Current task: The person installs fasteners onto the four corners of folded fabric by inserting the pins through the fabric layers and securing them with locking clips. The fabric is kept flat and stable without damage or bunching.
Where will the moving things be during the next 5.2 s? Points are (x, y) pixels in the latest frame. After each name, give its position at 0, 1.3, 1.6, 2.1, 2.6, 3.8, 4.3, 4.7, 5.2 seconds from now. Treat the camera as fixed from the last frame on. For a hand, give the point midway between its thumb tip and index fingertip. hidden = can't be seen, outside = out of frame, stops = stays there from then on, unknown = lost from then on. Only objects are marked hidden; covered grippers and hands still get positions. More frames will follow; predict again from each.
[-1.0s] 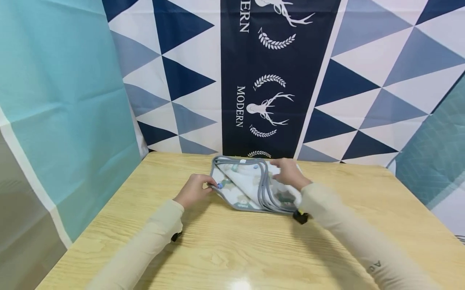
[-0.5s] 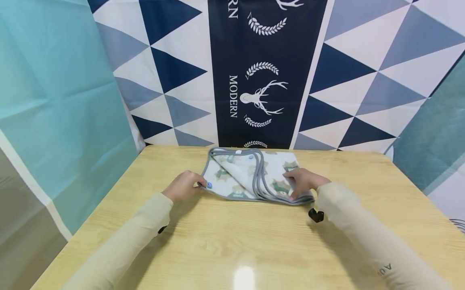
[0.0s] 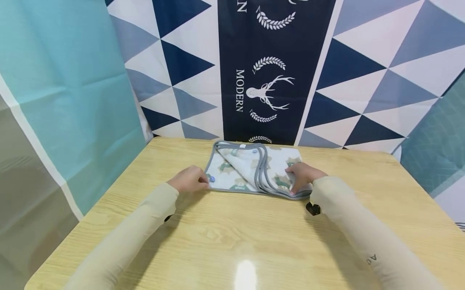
left hand: (218, 185) (254, 151) (237, 158) (216, 176) (234, 165) (263, 150) (228, 155) (218, 161) (255, 149)

